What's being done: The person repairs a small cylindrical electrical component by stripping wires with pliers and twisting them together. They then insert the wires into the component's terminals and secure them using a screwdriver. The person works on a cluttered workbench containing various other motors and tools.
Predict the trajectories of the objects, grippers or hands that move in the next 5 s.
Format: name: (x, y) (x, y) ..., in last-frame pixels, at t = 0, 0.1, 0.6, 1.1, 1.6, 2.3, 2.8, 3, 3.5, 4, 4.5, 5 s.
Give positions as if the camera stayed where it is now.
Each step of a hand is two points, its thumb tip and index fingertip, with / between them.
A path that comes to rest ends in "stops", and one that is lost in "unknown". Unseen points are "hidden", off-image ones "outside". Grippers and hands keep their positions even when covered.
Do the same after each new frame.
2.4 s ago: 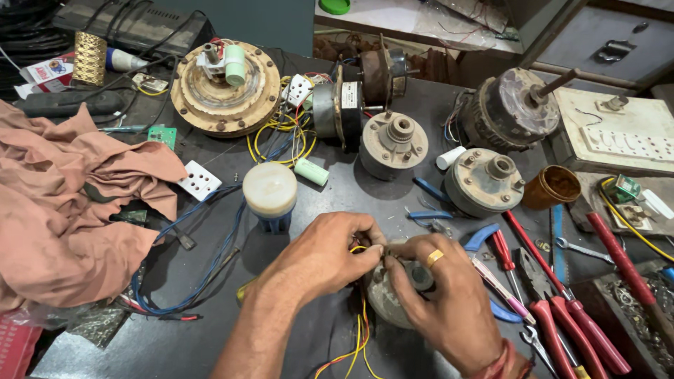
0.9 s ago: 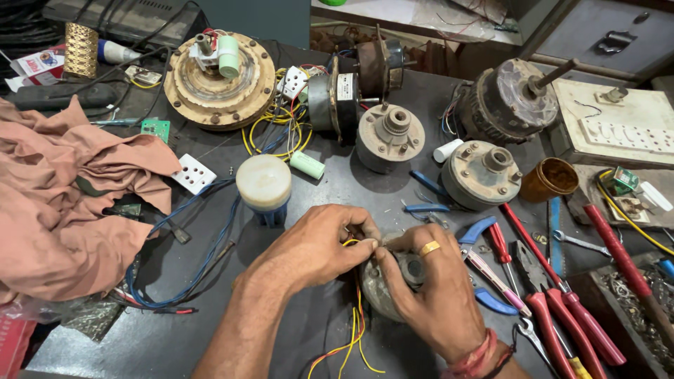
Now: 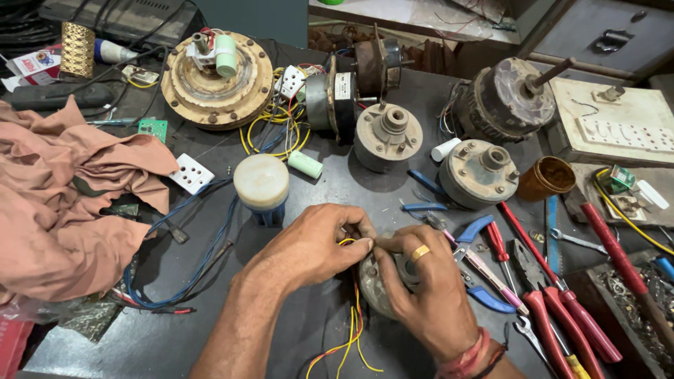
grey round metal driver unit: (392, 280) (393, 279) (392, 280) (393, 279) (397, 275) (398, 273) (397, 276) (396, 274) (395, 276) (416, 268) stops
yellow and red wire bundle: (357, 303) (358, 302) (359, 303) (358, 302) (360, 307) (361, 307) (358, 304) (364, 307) (359, 308) (363, 278) (369, 288) (368, 306)
left hand: (365, 246)/(365, 239) (365, 245)/(366, 238) (367, 246)/(366, 238) (362, 250)/(371, 243) (372, 291)/(374, 231) (380, 293)/(377, 228) (362, 245)/(358, 238) (375, 286)/(369, 237) (374, 288)/(360, 241) (346, 192)/(372, 175) (393, 212)/(410, 220) (374, 241)/(376, 221)
right hand: (380, 258)/(387, 242) (378, 254)/(389, 243) (379, 254)/(389, 241) (377, 253)/(389, 240) (390, 255)/(382, 233) (388, 252)/(397, 237) (392, 262)/(392, 234) (390, 254)/(392, 236) (388, 256)/(394, 233) (436, 227)/(433, 206) (437, 242)/(425, 222) (463, 216)/(452, 211)

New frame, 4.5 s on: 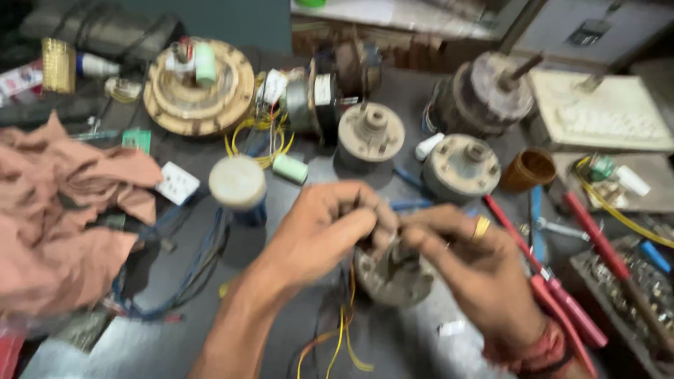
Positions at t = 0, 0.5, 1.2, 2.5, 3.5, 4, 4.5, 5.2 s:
grey round metal driver unit: (395, 268) (395, 268) (395, 268) (395, 268) (398, 273) (377, 238) stops
yellow and red wire bundle: (351, 295) (353, 312) (361, 307) (359, 307) (358, 301) (340, 305) (342, 309) (341, 315)
left hand: (371, 218)/(388, 224) (356, 247)/(358, 227) (371, 248)/(359, 240) (405, 243)/(404, 232) (391, 227)/(380, 213) (369, 250)/(364, 234) (351, 264)/(350, 252) (349, 280)/(351, 262)
right hand: (416, 245)/(404, 225) (440, 218)/(430, 213) (445, 222)/(434, 216) (433, 236)/(425, 237) (413, 334)/(414, 230) (407, 268)/(411, 230) (393, 270)/(393, 256) (394, 278)/(389, 226)

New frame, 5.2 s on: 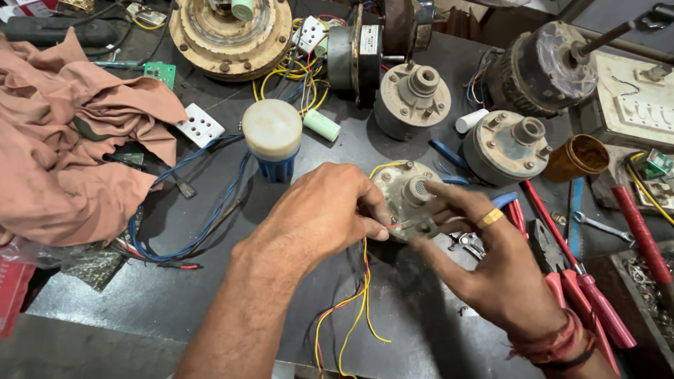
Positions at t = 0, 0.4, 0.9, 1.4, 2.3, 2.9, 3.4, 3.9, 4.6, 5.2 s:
grey round metal driver unit: (408, 201) (408, 201) (408, 201) (408, 201) (408, 201) (423, 180) (425, 175) (423, 179) (422, 180) (416, 184)
yellow and red wire bundle: (366, 274) (366, 274) (366, 274) (365, 276) (366, 278) (377, 269) (385, 264) (377, 272) stops
left hand: (380, 239)/(383, 221) (381, 244)/(384, 226) (378, 246)/(380, 227) (374, 249)/(379, 231) (379, 248)/(381, 225) (411, 207)/(408, 190) (413, 197)/(413, 186) (415, 193)/(417, 182) (414, 192)/(415, 184) (407, 201)/(405, 190)
right hand: (426, 244)/(430, 188) (419, 245)/(429, 185) (426, 239)/(439, 180) (421, 237)/(433, 184) (427, 257)/(447, 177) (405, 213)/(454, 141) (410, 204)/(454, 138) (410, 211)/(444, 141) (408, 215)/(441, 144) (401, 225)/(433, 144)

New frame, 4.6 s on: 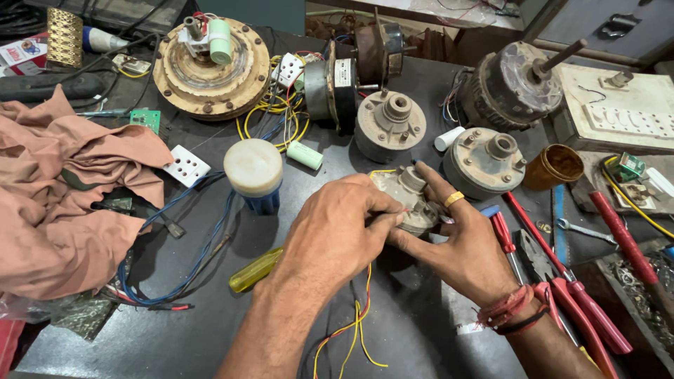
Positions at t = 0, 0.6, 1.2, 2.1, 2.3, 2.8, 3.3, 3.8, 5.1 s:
grey round metal driver unit: (405, 201) (399, 206) stops
left hand: (396, 215)/(397, 207) (390, 224)/(389, 213) (384, 237)/(385, 227) (378, 241)/(384, 231) (376, 245)/(382, 233) (381, 242)/(386, 232) (380, 244)/(385, 234) (378, 244)/(383, 234) (381, 249)/(387, 233)
right hand: (395, 237)/(420, 165) (389, 247)/(411, 167) (396, 261)/(412, 177) (399, 246)/(415, 244) (412, 252)/(413, 233) (402, 251)/(414, 238) (401, 252)/(407, 231) (405, 249)/(411, 231) (408, 250)/(405, 233)

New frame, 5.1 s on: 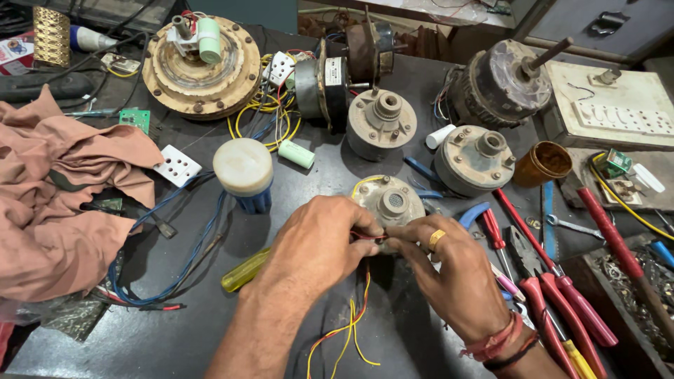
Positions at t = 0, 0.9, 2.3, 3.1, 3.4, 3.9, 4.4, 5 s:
yellow and red wire bundle: (365, 298) (365, 280) (365, 304) stops
small red-handled screwdriver: (498, 244) (498, 244) (498, 244) (489, 224) (530, 185) (473, 189) (454, 193) (462, 190)
left hand: (370, 249)/(376, 233) (336, 164)/(331, 152) (380, 252)/(365, 159) (395, 261)/(357, 161) (392, 257)/(366, 165) (391, 259)/(364, 171) stops
right hand: (397, 250)/(394, 233) (357, 335)/(352, 307) (396, 257)/(405, 225) (486, 236)/(500, 210) (517, 199)/(542, 190) (485, 183)/(489, 163) (462, 190)/(468, 169) (465, 188)/(475, 170)

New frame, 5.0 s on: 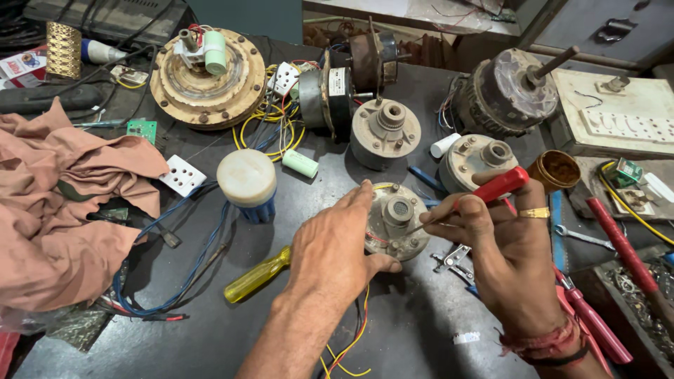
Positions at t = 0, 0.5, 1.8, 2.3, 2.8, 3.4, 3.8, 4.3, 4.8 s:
small red-handled screwdriver: (465, 202) (453, 209) (454, 211) (500, 202) (482, 212) (481, 213) (481, 212) (477, 225) (485, 218)
left hand: (395, 273)/(365, 180) (394, 274)/(364, 179) (386, 265)/(362, 179) (404, 256)/(372, 169) (404, 274)/(377, 166) (407, 271)/(376, 176) (405, 273)/(376, 178) (413, 269)/(370, 178) (410, 269)/(368, 178)
right hand: (468, 200)/(479, 182) (456, 210)/(464, 188) (440, 214)/(463, 197) (495, 199)/(511, 185) (474, 206)/(487, 186) (470, 207)/(492, 191) (467, 208)/(491, 193) (481, 208)/(495, 210) (480, 203)/(501, 196)

